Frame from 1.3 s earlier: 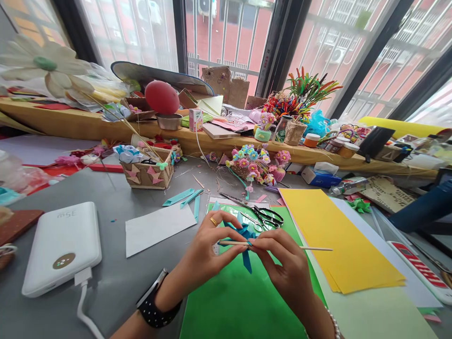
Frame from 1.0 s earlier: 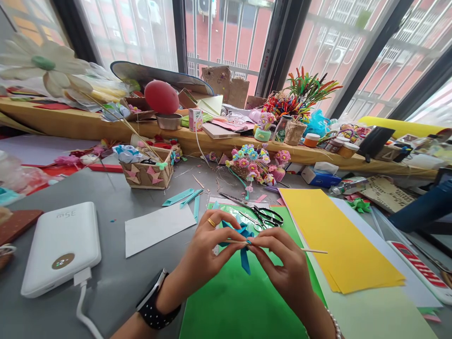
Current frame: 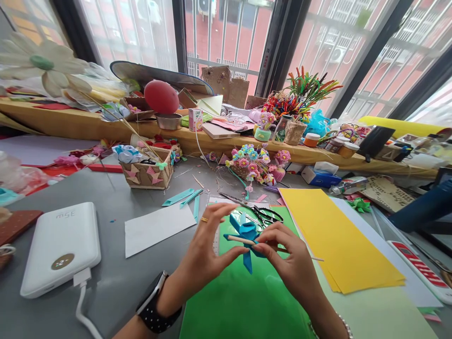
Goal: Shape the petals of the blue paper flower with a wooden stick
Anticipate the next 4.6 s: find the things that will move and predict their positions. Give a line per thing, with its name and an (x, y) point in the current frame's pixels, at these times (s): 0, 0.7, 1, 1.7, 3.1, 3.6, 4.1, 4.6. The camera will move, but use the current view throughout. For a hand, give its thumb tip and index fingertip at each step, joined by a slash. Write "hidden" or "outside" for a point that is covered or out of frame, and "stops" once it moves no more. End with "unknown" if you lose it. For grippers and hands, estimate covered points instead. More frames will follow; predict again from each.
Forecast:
wooden stick: (275, 249) (271, 251) (269, 249) stops
left hand: (243, 244)/(241, 212) (254, 256)/(242, 212) (254, 254)/(245, 222) (254, 254)/(247, 222) (257, 258)/(251, 224) (256, 260)/(251, 223) (256, 258)/(252, 224) (254, 256)/(250, 221)

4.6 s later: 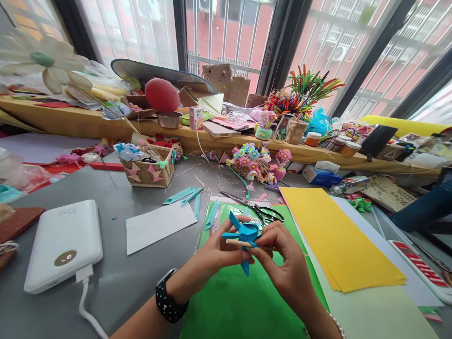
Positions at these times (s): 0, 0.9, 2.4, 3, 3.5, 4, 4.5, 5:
blue paper flower: (246, 236) (246, 238) (246, 246) (248, 250) (238, 237) (253, 220) (245, 215) (245, 224)
wooden stick: (266, 248) (291, 265) (295, 266) (296, 281) (291, 269) (294, 269) (288, 273) (300, 261)
left hand: (255, 254)/(251, 220) (255, 257)/(252, 221) (248, 269)/(248, 228) (249, 279)/(251, 236) (234, 249)/(243, 221) (232, 229)/(243, 214) (237, 226)/(237, 218) (236, 228)/(238, 222)
right hand: (255, 246)/(259, 251) (258, 246)/(260, 248) (257, 258)/(258, 233) (258, 260)/(255, 252) (251, 262)/(254, 241) (269, 239)/(264, 235) (256, 250)/(255, 241) (271, 236)/(271, 231)

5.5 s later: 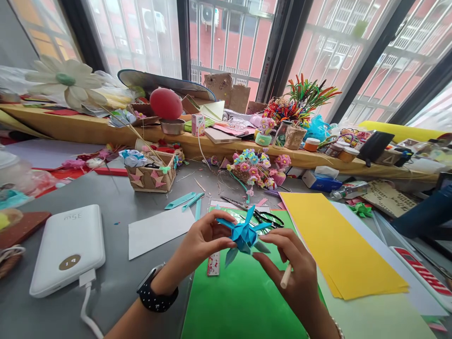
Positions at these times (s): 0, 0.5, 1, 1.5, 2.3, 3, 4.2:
blue paper flower: (244, 236) (248, 250) (245, 255) (247, 239) (239, 238) (240, 240) (246, 233)
wooden stick: (289, 270) (287, 278) (281, 285) (281, 269) (276, 265) (278, 266) (281, 263)
left hand: (238, 244)/(234, 225) (239, 255)/(243, 231) (238, 262)/(244, 244) (236, 248)/(243, 226) (239, 242)/(233, 249) (237, 238)/(231, 247) (237, 237)/(235, 241)
right hand: (259, 250)/(261, 242) (253, 261)/(257, 253) (254, 259)/(253, 262) (255, 248)/(255, 248) (250, 250)/(246, 244) (253, 248)/(247, 244) (256, 243)/(252, 242)

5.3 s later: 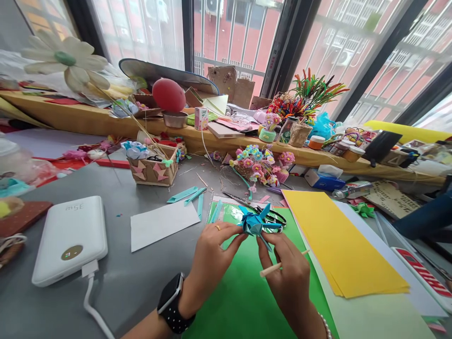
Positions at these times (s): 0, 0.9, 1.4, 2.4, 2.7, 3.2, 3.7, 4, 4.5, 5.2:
blue paper flower: (254, 223) (248, 219) (252, 222) (251, 231) (257, 226) (252, 223) (253, 237) (252, 250) (257, 248) (254, 244)
wooden stick: (282, 265) (285, 268) (293, 262) (290, 261) (295, 260) (287, 260) (294, 266) (291, 267) (291, 264) (289, 270)
left hand: (244, 235)/(245, 232) (237, 227)/(237, 226) (237, 228)/(238, 224) (234, 222)/(236, 224) (239, 224)/(238, 222) (245, 244)/(252, 238) (248, 240)/(249, 234) (249, 241)/(249, 241) (251, 244)/(255, 246) (250, 239)/(255, 241)
right hand: (262, 241)/(259, 238) (263, 247)/(260, 238) (273, 234)/(267, 229) (269, 236)/(262, 230) (273, 235)/(268, 229) (266, 237)/(262, 239) (262, 245)/(262, 228) (259, 252)/(254, 241) (264, 243)/(270, 257) (267, 243)/(261, 248)

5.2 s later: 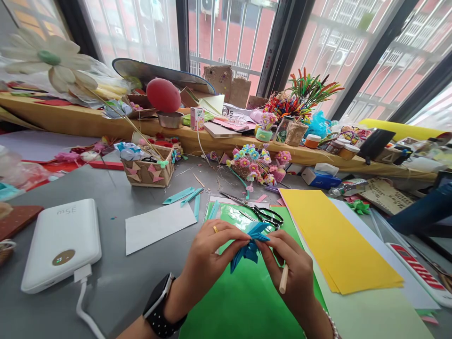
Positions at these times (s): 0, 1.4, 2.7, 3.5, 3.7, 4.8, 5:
blue paper flower: (250, 244) (249, 248) (253, 247) (245, 280) (246, 281) (247, 274) (246, 274)
wooden stick: (285, 269) (283, 270) (284, 280) (276, 268) (278, 272) stops
left hand: (246, 239)/(251, 241) (248, 250)/(248, 251) (245, 252)/(250, 257) (252, 270)/(244, 267) (252, 272)/(245, 267) (246, 261)/(246, 263) (246, 261)/(244, 264)
right hand: (263, 243)/(257, 247) (257, 249)/(251, 248) (260, 254)/(254, 245) (252, 263)/(255, 265) (251, 266)/(255, 266) (256, 266)/(257, 263) (256, 266)/(256, 263)

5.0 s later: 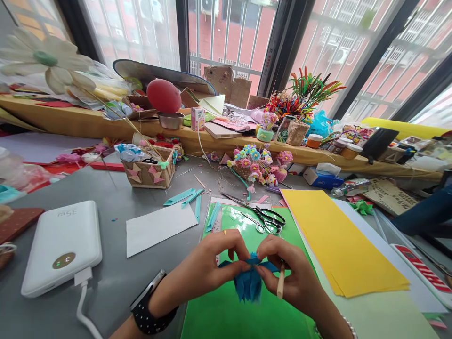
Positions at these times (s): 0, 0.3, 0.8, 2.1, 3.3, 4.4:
blue paper flower: (249, 278) (248, 279) (247, 278) (251, 272) (248, 262) (249, 259)
wooden stick: (282, 274) (284, 275) (283, 274) (291, 269) (281, 261) (281, 260)
left hand: (247, 263)/(246, 267) (249, 266)/(245, 269) (246, 261)/(246, 267) (248, 259)/(247, 259) (245, 249)/(244, 253) (246, 249)/(246, 249)
right hand: (259, 269)/(258, 266) (257, 268)/(258, 267) (259, 268)/(259, 264) (263, 256)/(260, 257) (259, 251)/(256, 250) (261, 249)/(255, 249)

